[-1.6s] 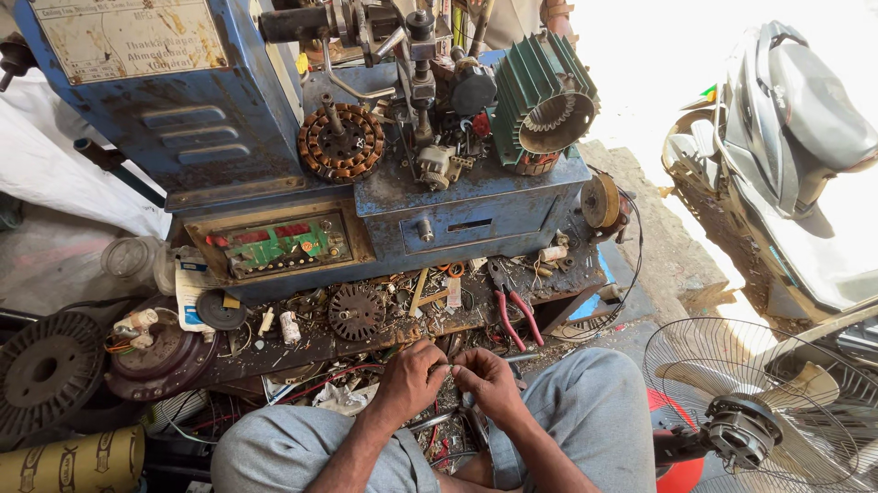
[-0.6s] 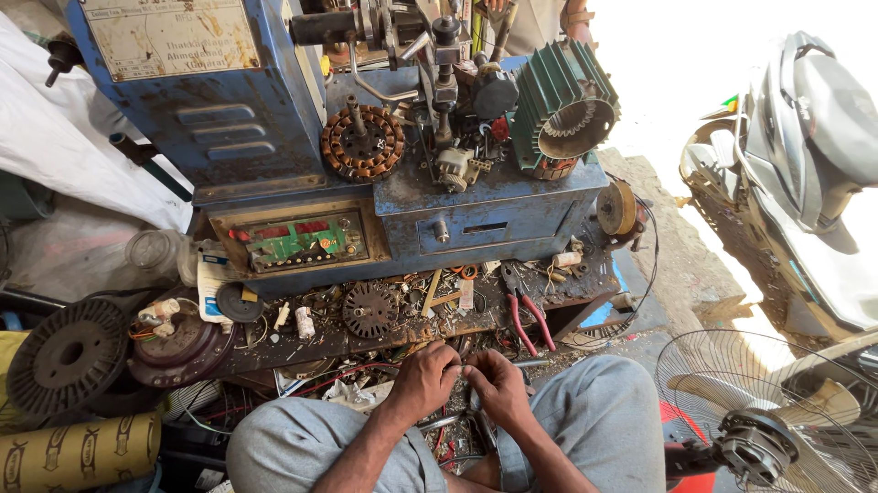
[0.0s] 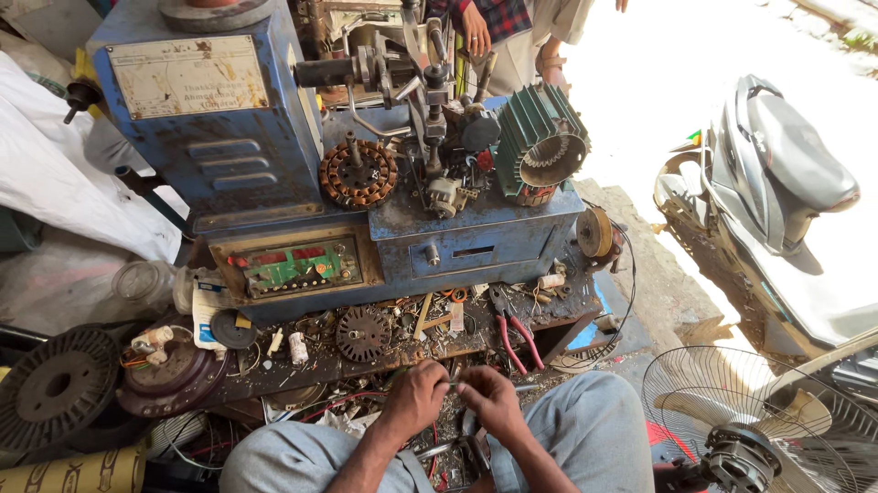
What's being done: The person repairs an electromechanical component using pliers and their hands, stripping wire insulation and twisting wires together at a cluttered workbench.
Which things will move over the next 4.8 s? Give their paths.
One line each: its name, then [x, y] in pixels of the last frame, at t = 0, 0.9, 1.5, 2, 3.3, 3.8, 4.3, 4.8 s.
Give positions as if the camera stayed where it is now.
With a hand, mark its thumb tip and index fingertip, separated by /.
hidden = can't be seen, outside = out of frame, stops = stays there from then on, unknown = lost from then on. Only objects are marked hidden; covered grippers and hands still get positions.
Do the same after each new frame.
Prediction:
red-handled pliers: [512, 330] [506, 310] [473, 370] [460, 377] [460, 380] [461, 385] stops
small component with thin wire leads: [451, 383] [436, 360] [434, 347] [435, 349] [438, 351] stops
left hand: [444, 381]/[440, 383] [436, 383]/[434, 385] [430, 345]/[428, 344] [434, 351]/[431, 354] [437, 354]/[436, 354] [437, 357]/[436, 357] [434, 359]/[435, 358] [439, 361]/[436, 364]
right hand: [460, 387]/[462, 379] [499, 316]/[512, 310] [472, 414]/[464, 397] [457, 415]/[451, 405] [451, 399]/[451, 398] [450, 411]/[455, 398] [443, 412]/[452, 405] [448, 407]/[452, 408]

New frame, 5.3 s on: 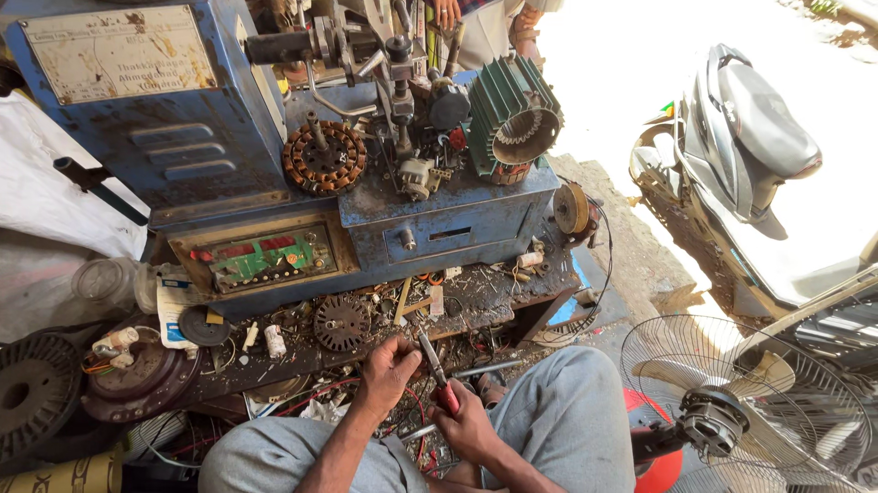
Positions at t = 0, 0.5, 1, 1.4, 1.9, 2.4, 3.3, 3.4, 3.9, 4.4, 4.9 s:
left hand: [419, 354]/[418, 357] [421, 353]/[418, 357] [421, 351]/[421, 354] [425, 350]/[423, 351] [427, 349]/[425, 348] [426, 346]/[424, 345] [426, 345]/[427, 344] [426, 344]/[426, 343] [428, 347]/[427, 345] [428, 347]/[427, 346] [411, 336]/[409, 336]
right hand: [432, 411]/[440, 402] [432, 401]/[439, 382] [434, 399]/[441, 396] [443, 395]/[446, 388] [439, 391]/[442, 378] [441, 386]/[443, 375] [434, 399]/[441, 379] [437, 394]/[442, 380] [437, 389]/[442, 376] [439, 393]/[444, 383] [445, 387]/[445, 365]

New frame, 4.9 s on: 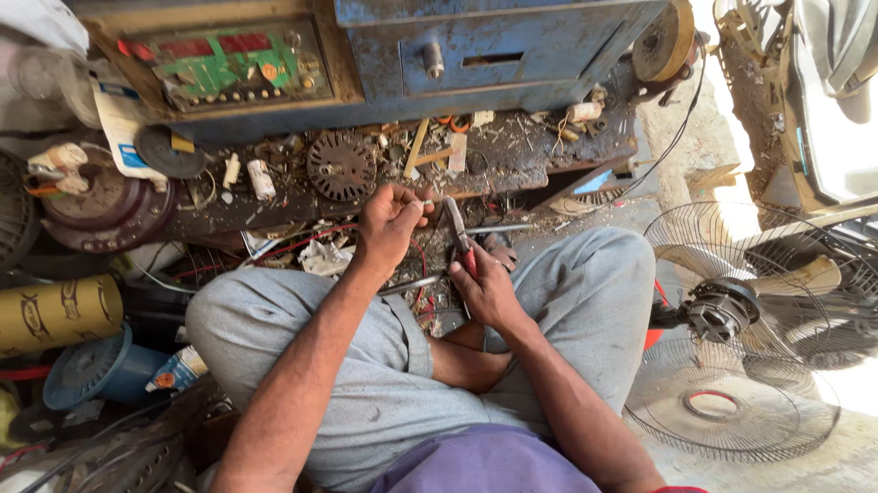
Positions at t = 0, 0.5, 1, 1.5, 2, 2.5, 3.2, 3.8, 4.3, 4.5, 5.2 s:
red-handled pliers: [464, 246] [471, 243] [470, 246] [458, 248] [460, 242] [460, 240] [460, 242] [459, 245] [462, 244] [463, 246] [499, 234]
small component with thin wire leads: [427, 207] [431, 217] [443, 211] [438, 210] [440, 212] [439, 211] [437, 211] [438, 212] [439, 211] [439, 210] [402, 188]
left hand: [419, 203]/[418, 202] [422, 211]/[416, 210] [434, 215]/[436, 212] [432, 213]/[428, 190] [440, 215]/[436, 179] [439, 215]/[438, 178] [439, 217]/[436, 181] [435, 215]/[436, 180] [438, 217]/[439, 182] [436, 216]/[439, 180] [396, 191]/[399, 180]
right hand: [453, 265]/[455, 240] [460, 258]/[463, 240] [459, 256]/[461, 256] [449, 264]/[450, 259] [448, 263]/[453, 239] [448, 266]/[456, 247] [449, 266]/[461, 232] [448, 266]/[458, 234] [450, 268]/[461, 246] [448, 267]/[462, 260] [489, 230]/[485, 233]

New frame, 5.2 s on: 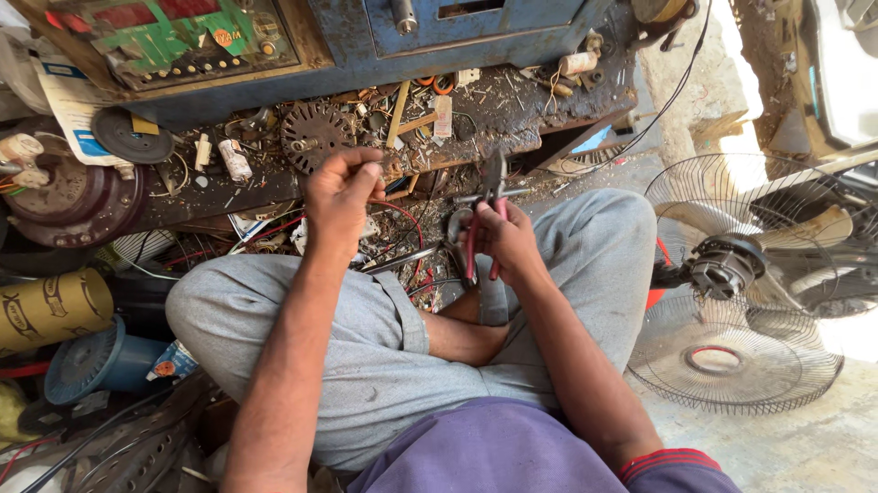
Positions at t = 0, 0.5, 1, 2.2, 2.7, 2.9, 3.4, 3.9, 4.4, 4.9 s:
red-handled pliers: [490, 212] [490, 115] [509, 126] stops
small component with thin wire leads: [384, 166] [370, 157] [406, 178] [437, 205] [443, 208] [445, 215] [433, 212] [430, 216] [447, 208] [446, 227]
left hand: [378, 168]/[380, 157] [356, 152]/[363, 154] [404, 175]/[408, 167] [432, 208]/[429, 203] [434, 216]/[434, 202] [439, 226]/[435, 208] [430, 214]/[427, 213] [426, 215]/[432, 223] [439, 232]/[440, 208] [444, 234]/[438, 232]
right hand: [481, 206]/[477, 208] [496, 115]/[497, 114] [490, 129]/[497, 110] [446, 210]/[432, 200] [459, 205]/[454, 215] [455, 204]/[448, 220] [439, 216]/[429, 226] [432, 230]/[436, 207] [453, 207]/[453, 219] [453, 225]/[450, 232]

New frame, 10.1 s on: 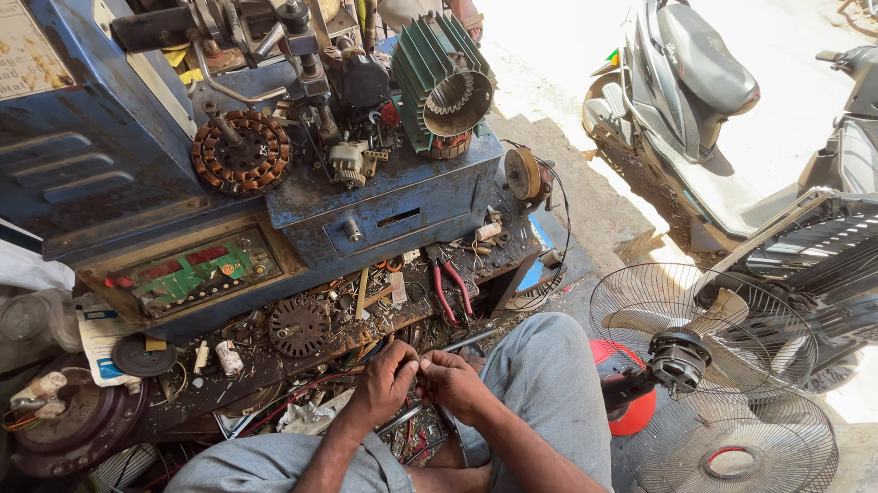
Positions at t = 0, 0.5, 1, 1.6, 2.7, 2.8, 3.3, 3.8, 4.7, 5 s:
right hand: [422, 359]/[420, 369] [421, 364]/[413, 368] [424, 361]/[413, 365] [419, 370]/[415, 352] [422, 360]/[422, 367] [422, 360]/[423, 368] [416, 364]/[414, 376] [442, 363]/[436, 339] [439, 350]/[430, 333] [434, 352]/[425, 340]

